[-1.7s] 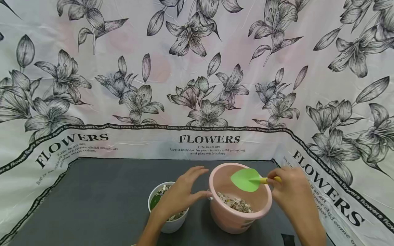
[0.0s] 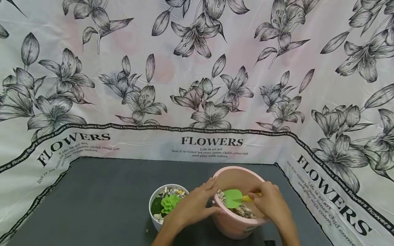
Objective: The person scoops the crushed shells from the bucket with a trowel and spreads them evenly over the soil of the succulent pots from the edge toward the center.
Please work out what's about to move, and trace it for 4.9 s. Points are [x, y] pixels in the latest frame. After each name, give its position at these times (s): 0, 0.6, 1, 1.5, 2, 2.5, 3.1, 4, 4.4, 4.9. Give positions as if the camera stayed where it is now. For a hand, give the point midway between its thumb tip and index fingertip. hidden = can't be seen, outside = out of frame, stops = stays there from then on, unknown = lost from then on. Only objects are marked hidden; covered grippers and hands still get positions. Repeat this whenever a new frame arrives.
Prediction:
green trowel with yellow handle: [241, 199] [248, 194] [254, 193] [251, 190] [236, 189] [215, 194] [196, 203] [180, 202] [188, 195] [242, 177]
left hand: [225, 196] [225, 195] [224, 193] [211, 185] [195, 183] [181, 184] [164, 196] [160, 210] [164, 209] [181, 189]
right hand: [250, 193] [268, 190] [275, 188] [273, 185] [258, 182] [233, 184] [212, 193] [198, 201] [205, 194] [258, 178]

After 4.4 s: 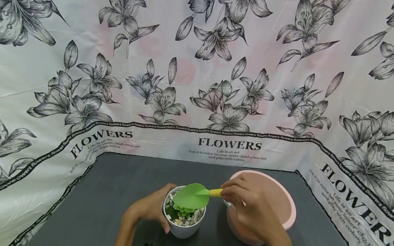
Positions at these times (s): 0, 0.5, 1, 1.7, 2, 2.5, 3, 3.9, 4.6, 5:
green trowel with yellow handle: [206, 194] [260, 181] [270, 205] [259, 202] [257, 204] [261, 204] [267, 202] [272, 196] [246, 195] [235, 195]
left hand: [181, 207] [198, 189] [238, 195] [241, 199] [241, 199] [240, 200] [239, 200] [232, 191] [210, 186] [201, 186]
right hand: [223, 194] [278, 184] [280, 201] [268, 204] [266, 201] [275, 199] [286, 198] [294, 193] [267, 190] [255, 189]

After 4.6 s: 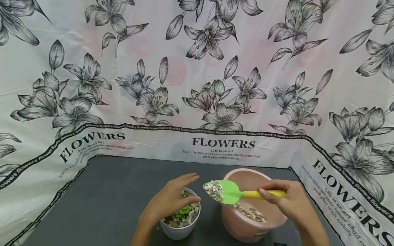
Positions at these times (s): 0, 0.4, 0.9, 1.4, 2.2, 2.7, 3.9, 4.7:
green trowel with yellow handle: [240, 194] [229, 194] [224, 194] [208, 201] [189, 206] [185, 200] [262, 183] [249, 202]
white pot with green succulent: [180, 214] [180, 214] [180, 214] [180, 214] [180, 214] [180, 214] [182, 210] [190, 200]
left hand: [204, 187] [195, 187] [186, 188] [176, 199] [174, 207] [172, 210] [177, 205] [183, 196]
right hand: [260, 188] [248, 188] [242, 188] [225, 194] [202, 206] [200, 201] [277, 178] [257, 193]

